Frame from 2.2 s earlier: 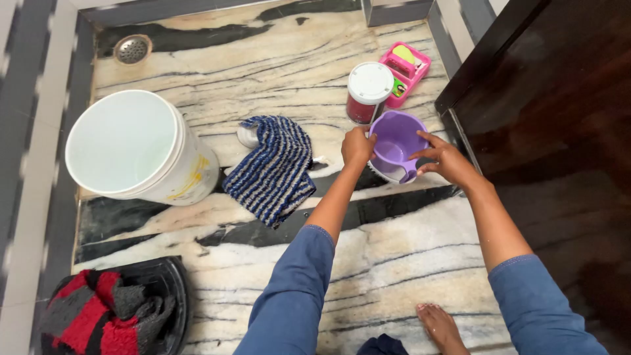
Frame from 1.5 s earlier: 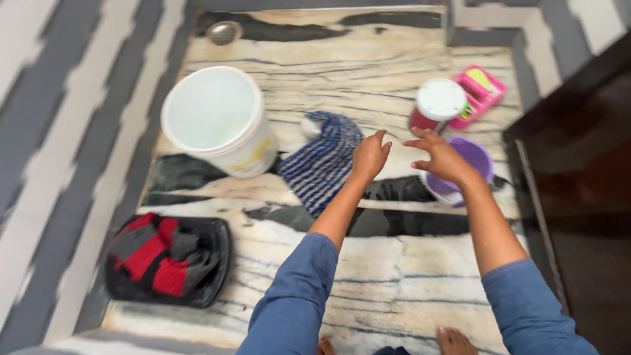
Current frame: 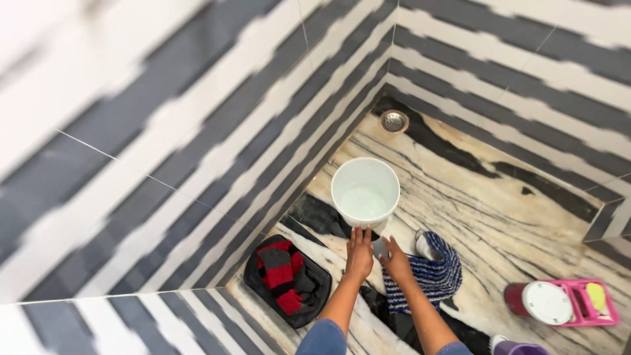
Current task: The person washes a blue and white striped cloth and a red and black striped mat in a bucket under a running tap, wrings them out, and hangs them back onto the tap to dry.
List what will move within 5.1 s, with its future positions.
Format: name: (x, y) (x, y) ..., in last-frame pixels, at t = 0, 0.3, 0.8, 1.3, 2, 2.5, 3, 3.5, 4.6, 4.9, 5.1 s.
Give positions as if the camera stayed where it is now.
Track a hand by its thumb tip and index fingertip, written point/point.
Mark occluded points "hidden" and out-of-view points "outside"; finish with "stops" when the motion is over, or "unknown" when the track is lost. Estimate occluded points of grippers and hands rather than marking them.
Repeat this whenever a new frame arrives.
blue and white striped cloth: (430, 274) (430, 274) (430, 274) (430, 274) (430, 274) (430, 274) (430, 274) (430, 274) (430, 274) (397, 272) (397, 272)
left hand: (372, 244)/(369, 224) (340, 97)/(326, 66) outside outside (299, 105)/(284, 61) (348, 161)/(337, 137) (371, 167)/(365, 144) (384, 210)/(377, 192) (394, 281)/(391, 269) (400, 283)/(396, 266) (407, 288)/(399, 262)
right hand: (375, 253)/(381, 231) (372, 136)/(373, 114) outside outside (438, 78)/(427, 55) (453, 141)/(445, 117) (467, 148)/(460, 123) (458, 189)/(449, 169) (415, 274)/(414, 259) (412, 277)/(427, 265) (411, 270)/(422, 258)

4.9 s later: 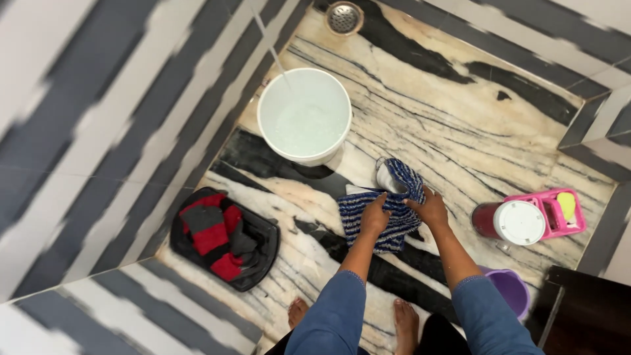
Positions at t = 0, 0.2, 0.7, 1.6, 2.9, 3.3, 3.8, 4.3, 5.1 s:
blue and white striped cloth: (387, 209) (387, 208) (416, 203) (319, 144) (335, 162) (335, 165) (338, 165) (307, 149) (327, 141)
left hand: (391, 212)/(384, 192) (399, 215)/(388, 185) (442, 149)/(426, 117) (321, 118)/(316, 111) (307, 154)/(305, 148) (306, 151)/(305, 144) (308, 151)/(303, 138) (289, 147)/(276, 136) (310, 156)/(298, 141)
right hand: (405, 202)/(423, 186) (403, 194)/(417, 177) (455, 124)/(445, 112) (355, 93)/(345, 85) (335, 144)/(335, 141) (365, 104)/(367, 93) (370, 128)/(382, 128) (309, 85)/(312, 81) (326, 169)/(313, 153)

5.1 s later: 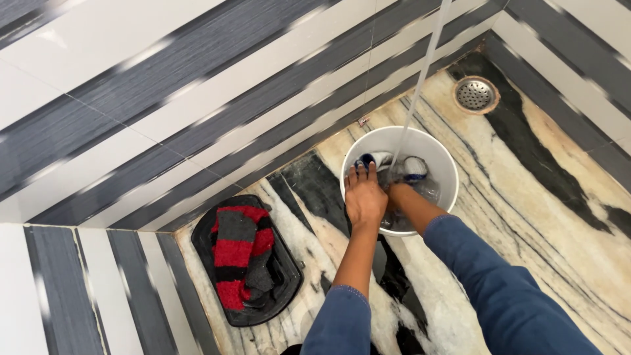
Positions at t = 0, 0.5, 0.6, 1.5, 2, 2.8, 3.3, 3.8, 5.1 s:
blue and white striped cloth: (402, 177) (401, 196) (402, 197) (402, 201) (400, 193) (409, 177) (402, 189) (403, 174) (399, 185)
left hand: (375, 184)/(370, 163) (368, 180)/(369, 159) (371, 179)/(369, 155) (370, 177)/(368, 154) (363, 170)/(363, 146) (377, 151)/(371, 139) (375, 157)/(368, 146) (373, 152)/(369, 139) (370, 172)/(374, 155)
right hand: (375, 204)/(368, 182) (382, 192)/(382, 188) (394, 183)/(389, 181) (396, 206)/(385, 199) (394, 198)/(383, 198) (439, 162)/(411, 151) (406, 184)/(404, 185) (402, 179)/(391, 175) (401, 186)/(391, 186)

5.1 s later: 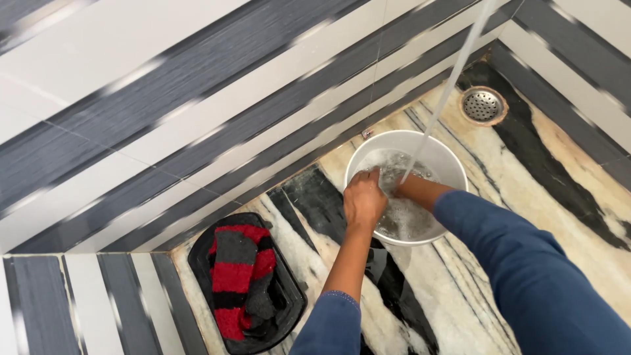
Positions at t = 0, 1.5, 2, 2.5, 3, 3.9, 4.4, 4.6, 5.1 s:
blue and white striped cloth: (400, 197) (407, 206) (407, 195) (419, 170) (400, 178) (404, 190) (417, 189) (402, 198) (392, 198)
left hand: (373, 185)/(376, 168) (377, 184)/(380, 165) (374, 180)/(377, 162) (391, 183)/(392, 156) (393, 203)/(378, 171) (372, 179)/(378, 155) (372, 179)/(380, 153) (369, 177)/(378, 155) (369, 184)/(375, 160)
right hand: (402, 199)/(391, 198) (416, 208)/(405, 207) (409, 201)/(405, 200) (444, 158)/(438, 153) (400, 196)/(393, 187) (412, 190)/(397, 185) (452, 165)/(431, 150) (414, 211)/(393, 176) (401, 214)/(393, 204)

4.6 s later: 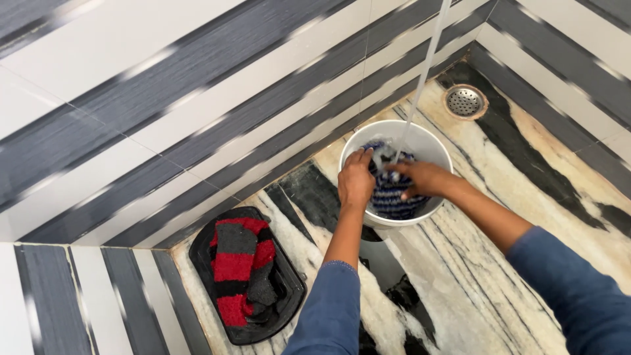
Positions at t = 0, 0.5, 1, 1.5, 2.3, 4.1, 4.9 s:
left hand: (362, 169)/(370, 148) (363, 175)/(367, 152) (365, 162)/(372, 141) (364, 160)/(370, 140) (367, 162)/(366, 142) (372, 156)/(365, 146) (375, 151)/(369, 143)
right hand: (406, 200)/(385, 167) (395, 207)/(387, 198) (392, 193)/(394, 194) (434, 169)/(409, 156) (382, 208)/(376, 205) (353, 195)/(353, 191) (425, 180)/(395, 173)

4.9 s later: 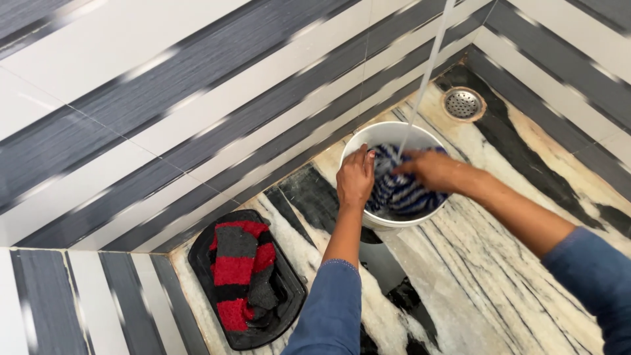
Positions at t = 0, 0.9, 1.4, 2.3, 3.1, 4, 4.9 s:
blue and white striped cloth: (403, 183) (403, 180) (403, 179) hidden (410, 173) hidden (414, 169)
left hand: (372, 152)/(366, 145) (368, 150)/(362, 144) (374, 148)/(368, 143) (372, 152)/(365, 147) (372, 138)/(371, 132) (373, 166)/(371, 150) (371, 140)/(367, 127)
right hand: (422, 180)/(392, 173) (358, 195)/(355, 195) (432, 163)/(411, 164) (370, 201)/(366, 197) (425, 153)/(411, 158) (385, 205)/(378, 207) (438, 160)/(417, 163)

